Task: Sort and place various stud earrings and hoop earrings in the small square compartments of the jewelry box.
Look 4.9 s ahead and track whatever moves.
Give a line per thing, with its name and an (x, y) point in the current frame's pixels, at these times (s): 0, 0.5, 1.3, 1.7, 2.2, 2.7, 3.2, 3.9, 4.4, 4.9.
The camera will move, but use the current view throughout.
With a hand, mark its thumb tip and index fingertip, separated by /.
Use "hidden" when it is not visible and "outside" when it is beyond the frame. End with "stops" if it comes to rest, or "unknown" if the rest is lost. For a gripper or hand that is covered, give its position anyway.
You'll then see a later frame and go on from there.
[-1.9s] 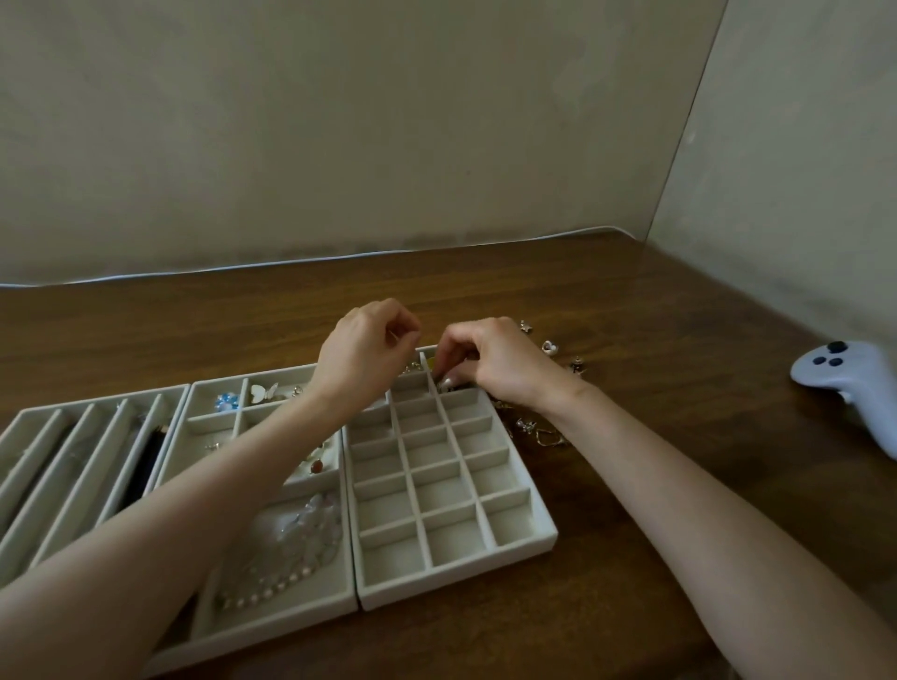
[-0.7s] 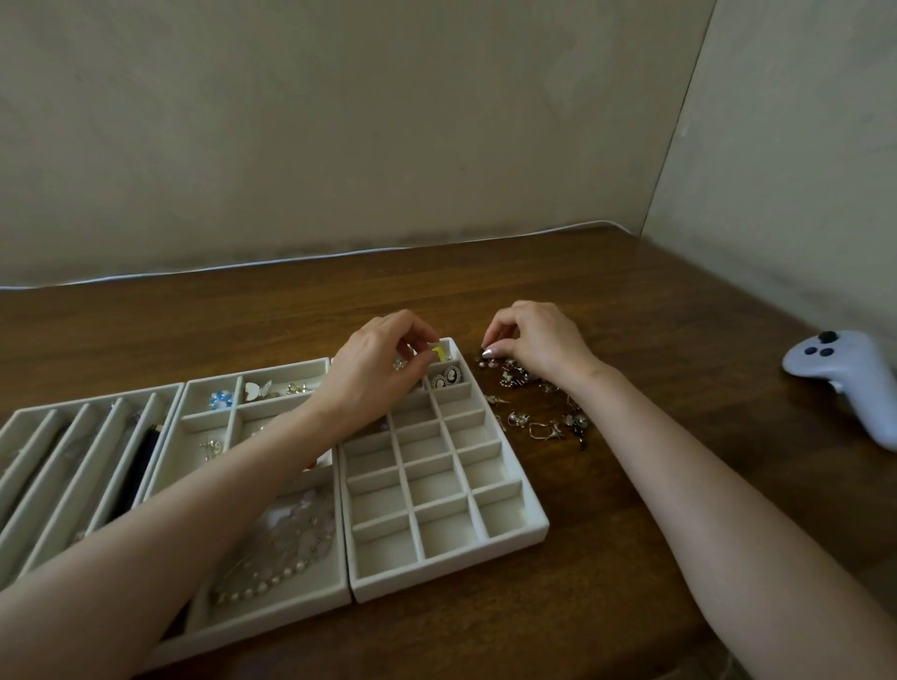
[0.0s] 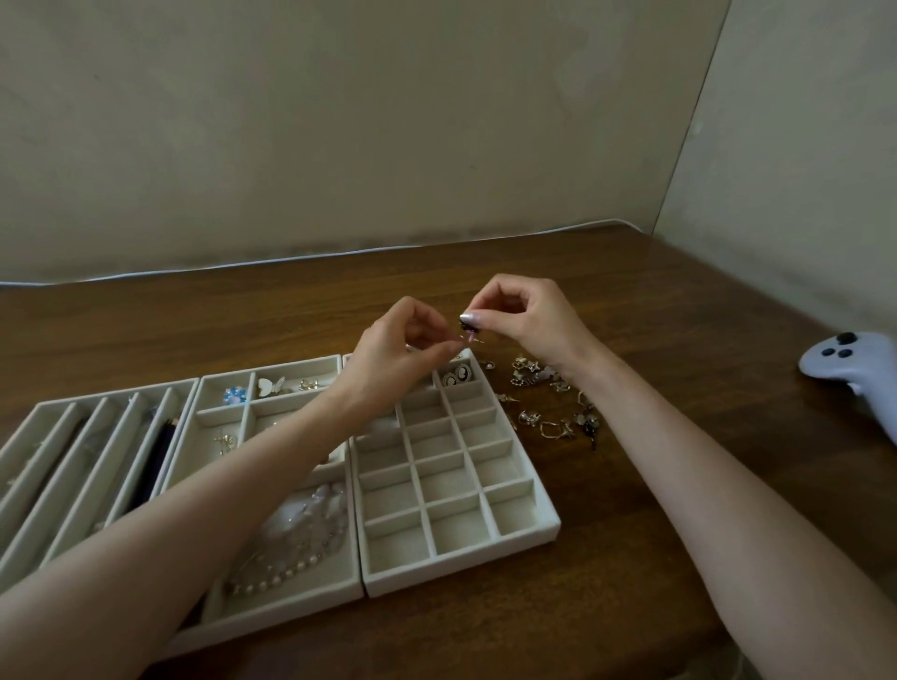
pink and black earring: (469, 331) (440, 337) (429, 367) (420, 363) (424, 362) (425, 362) (426, 362) (420, 383) stops
pink and black earring: hidden hidden (569, 371) (569, 371) (569, 371) (569, 371) (569, 371) (569, 371) (570, 370) (519, 354)
left hand: (464, 345)/(447, 328) (443, 349)/(442, 340) (432, 354)/(429, 330) (429, 347)/(427, 343) (431, 345)/(428, 341) (432, 345)/(431, 342) (431, 344)/(434, 343) (434, 368)/(431, 363) (435, 371)/(433, 367) (421, 342)/(424, 335)
right hand: (464, 319)/(467, 317) (450, 317)/(453, 323) (488, 306)/(486, 309) (470, 371)/(454, 383) (463, 382)/(459, 380) (459, 378)/(462, 377) (466, 352)/(470, 364) (536, 313)/(534, 314) (584, 364)/(577, 358) (564, 338)/(561, 338)

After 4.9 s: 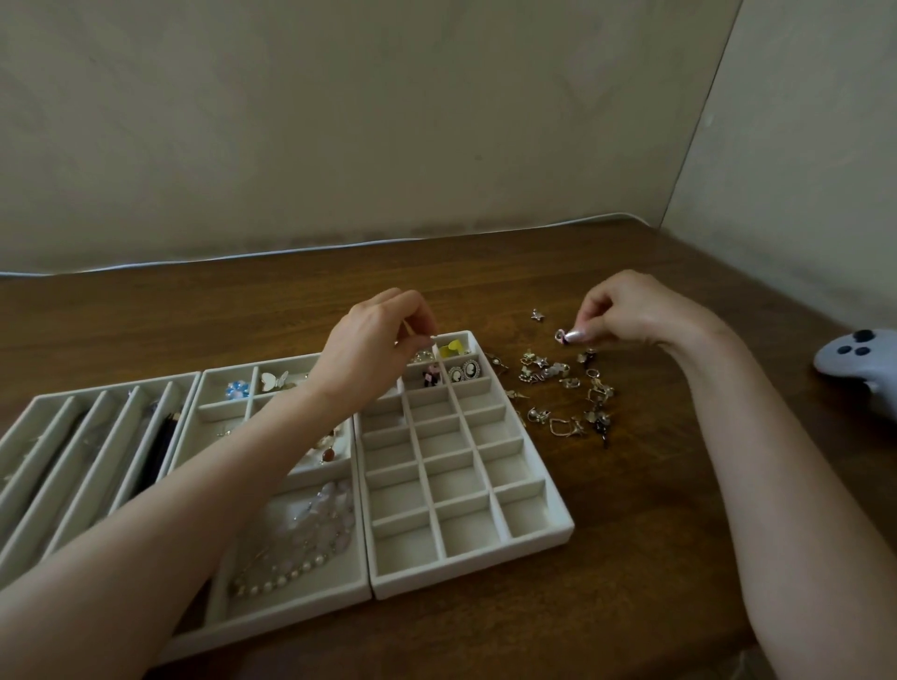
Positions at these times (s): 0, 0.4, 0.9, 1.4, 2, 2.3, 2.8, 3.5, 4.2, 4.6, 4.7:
pink and black earring: (529, 349) (482, 334) (459, 354) (446, 366) (431, 379) (432, 381) hidden hidden (434, 380) stops
small gold stud earring: (528, 358) (528, 358) (528, 358) (528, 358) (528, 358) (528, 358) (528, 357) (487, 337) (415, 363) (377, 378) (377, 384)
small gold hoop earring: (526, 374) (526, 374) (526, 374) (526, 374) (526, 374) (526, 374) (526, 374) (526, 374) (526, 377) (516, 368) (510, 360)
left hand: (428, 336)/(431, 330) (438, 360)/(425, 355) (436, 359)/(416, 363) (462, 354)/(452, 320) (442, 365)/(436, 352) (442, 365)/(438, 355) (441, 363)/(434, 353) (479, 353)/(459, 324) (420, 334)/(416, 329) (394, 371)/(389, 370) (394, 377)/(388, 377)
right hand: (573, 334)/(571, 333) (499, 321)/(497, 322) (468, 344)/(469, 343) (458, 345)/(459, 344) (499, 298)/(496, 301) (522, 311)/(518, 308) (522, 347)/(521, 343) (488, 325)/(490, 326) (517, 377)/(518, 364) (510, 361)/(512, 356) (507, 353)/(509, 347)

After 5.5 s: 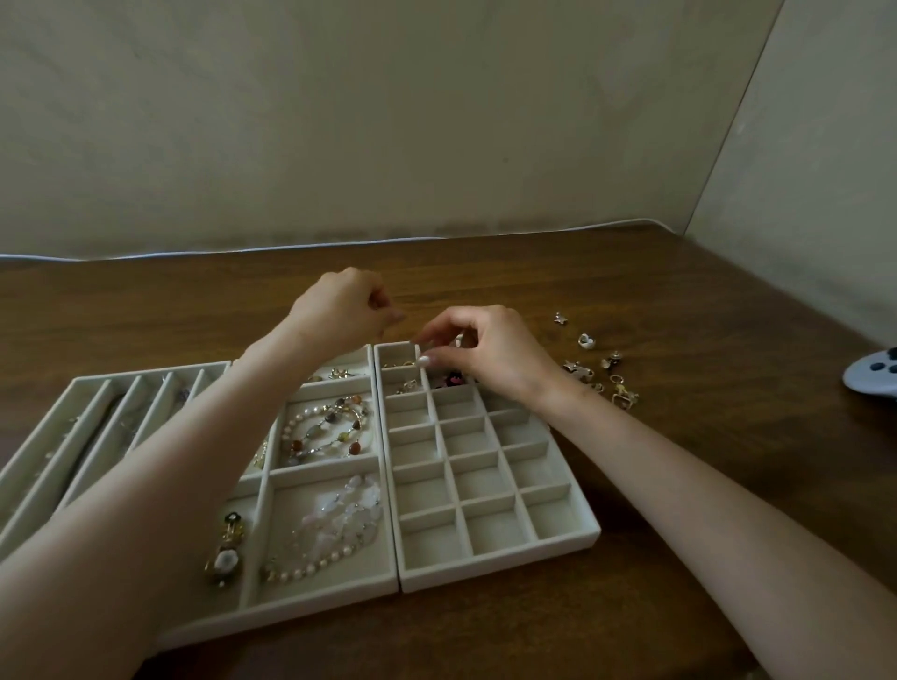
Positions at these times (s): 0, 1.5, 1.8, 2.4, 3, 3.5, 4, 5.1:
gold drop stud earring: hidden (536, 395) (535, 374) (498, 399) stops
chunky silver earring: (581, 373) (581, 373) (581, 373) (581, 373) (584, 367) (567, 331) (552, 362) (552, 362)
left hand: (404, 310)/(391, 318) (467, 353)/(469, 351) (469, 350)/(471, 346) (468, 352)/(471, 347) (473, 356)/(476, 351) (474, 354)/(478, 351) (480, 357)/(483, 352) (490, 369)/(501, 363)
right hand: (422, 354)/(416, 339) (536, 399)/(527, 386) (535, 371)/(528, 358) (537, 342)/(525, 336) (576, 364)/(577, 359) (564, 326)/(565, 322) (598, 321)/(592, 319) (623, 382)/(618, 375)

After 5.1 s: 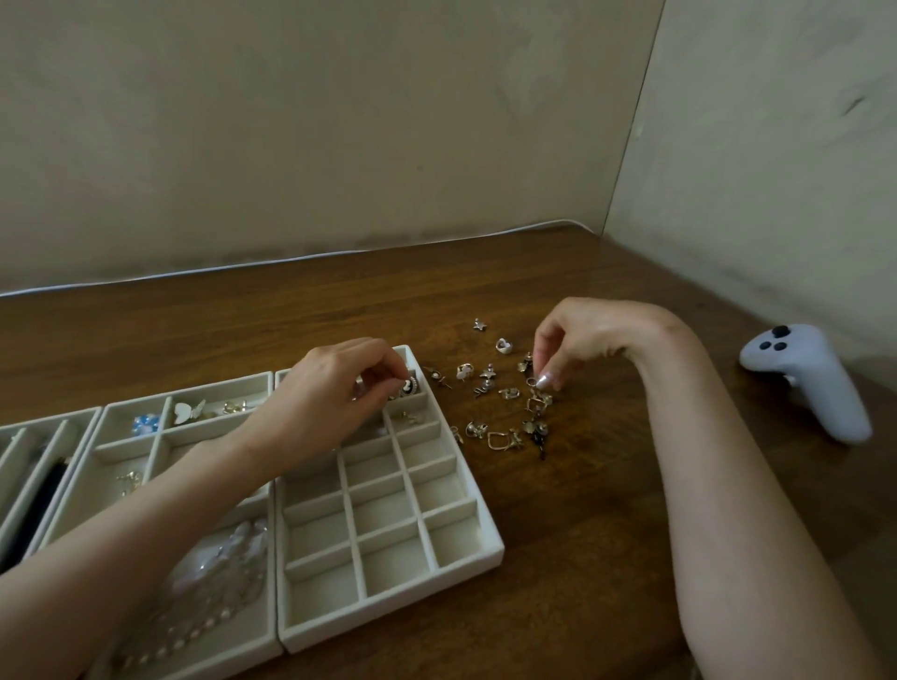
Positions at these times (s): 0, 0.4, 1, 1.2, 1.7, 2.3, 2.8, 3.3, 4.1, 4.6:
gold pearl stud earring: (538, 390) (549, 395) (551, 390) (509, 362) (417, 415) stops
square gold hoop earring: (499, 440) (499, 440) (499, 440) (499, 440) (499, 440) (497, 433) (426, 371) (408, 359) (411, 369) (384, 345)
square gold hoop earring: (535, 405) (535, 405) (535, 405) (535, 405) (535, 405) (535, 405) (535, 405) (537, 402) (499, 382) (477, 367)
left hand: (398, 385)/(409, 378) (399, 386)/(409, 380) (393, 374)/(399, 370) (385, 369)/(392, 364) (386, 372)/(394, 367) (391, 375)/(396, 369) (438, 391)/(425, 374) (410, 363)/(411, 372) (416, 383)/(396, 381) (390, 361)/(389, 331)
right hand: (537, 384)/(533, 377) (553, 386)/(546, 387) (545, 385)/(553, 382) (510, 357)/(515, 355) (433, 390)/(435, 386) (482, 434)/(485, 423) (435, 378)/(438, 365) (530, 403)/(535, 392) (495, 375)/(499, 377) (481, 361)/(479, 362)

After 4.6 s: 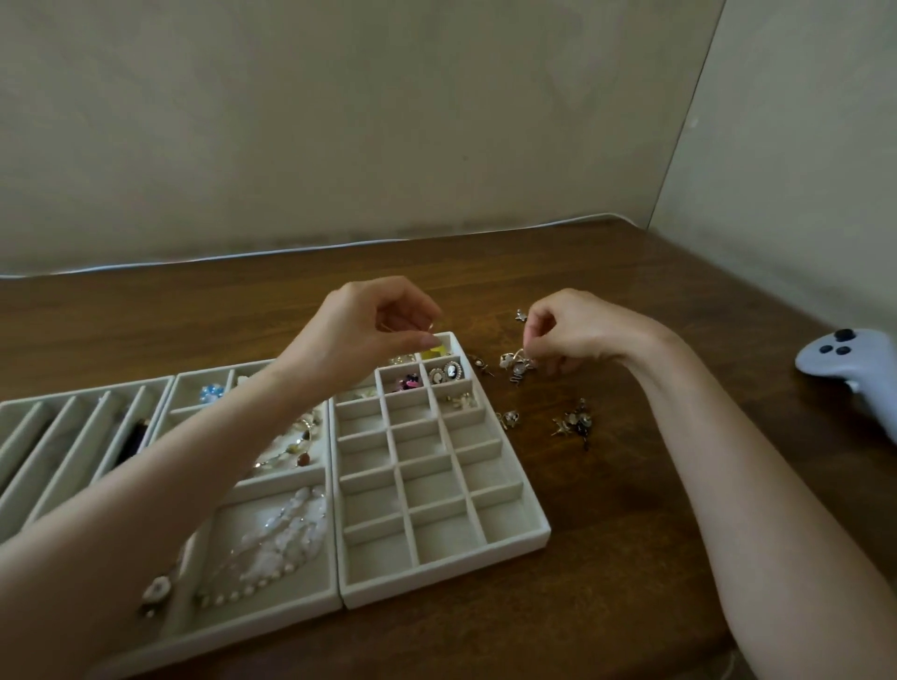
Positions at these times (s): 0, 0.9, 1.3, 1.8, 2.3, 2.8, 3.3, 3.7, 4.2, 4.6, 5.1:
square gold hoop earring: (435, 329) hidden hidden (416, 368) (447, 373) (429, 393) (411, 413) stops
square gold hoop earring: (521, 356) (404, 413) stops
silver crystal stud earring: (510, 419) (510, 419) (510, 419) (510, 419) (510, 419) (510, 419) (510, 419) (510, 419) (502, 391) (436, 372) (435, 372)
left hand: (440, 346)/(439, 316) (399, 390)/(397, 363) (409, 392)/(415, 348) (423, 382)/(415, 352) (402, 363)/(403, 360) (400, 351)/(402, 350) (398, 351)/(399, 349) (415, 376)/(418, 373) (416, 372)/(419, 367) (438, 383)/(425, 356) (421, 364)/(424, 352)
right hand: (524, 352)/(522, 352) (419, 382)/(417, 379) (457, 341)/(451, 341) (414, 371)/(414, 373) (449, 357)/(443, 356) (437, 386)/(422, 384) (407, 387)/(404, 383) (505, 386)/(499, 378) (495, 390)/(496, 375) (440, 376)/(435, 360) (443, 369)/(435, 356)

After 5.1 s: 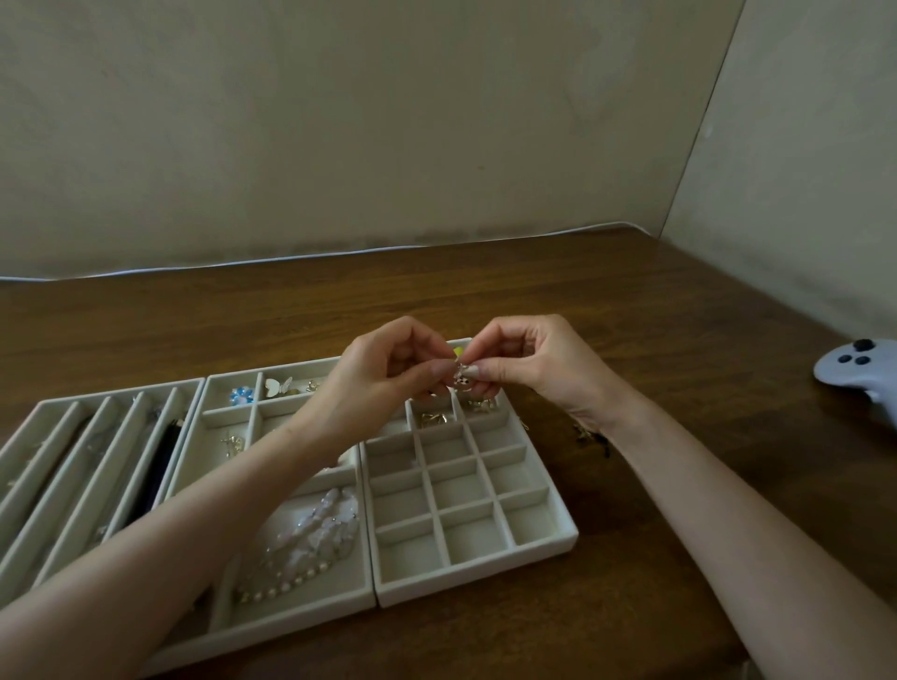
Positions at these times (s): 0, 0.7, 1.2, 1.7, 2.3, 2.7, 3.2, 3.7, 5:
silver crystal stud earring: (461, 377) (459, 373) (464, 378) (387, 427) (386, 421) hidden hidden hidden hidden
left hand: (448, 370)/(451, 357) (468, 373)/(464, 357) (461, 374)/(460, 371) (388, 415)/(391, 413) (427, 340)/(416, 344) (493, 338)/(491, 338) (527, 354)/(530, 350) (530, 358)/(525, 351) (573, 379)/(559, 370)
right hand: (469, 374)/(461, 362) (460, 366)/(462, 362) (512, 360)/(514, 367) (515, 341)/(517, 348) (530, 322)/(526, 326) (583, 357)/(572, 352) (560, 356)/(543, 350) (571, 345)/(554, 338) (606, 412)/(591, 400)

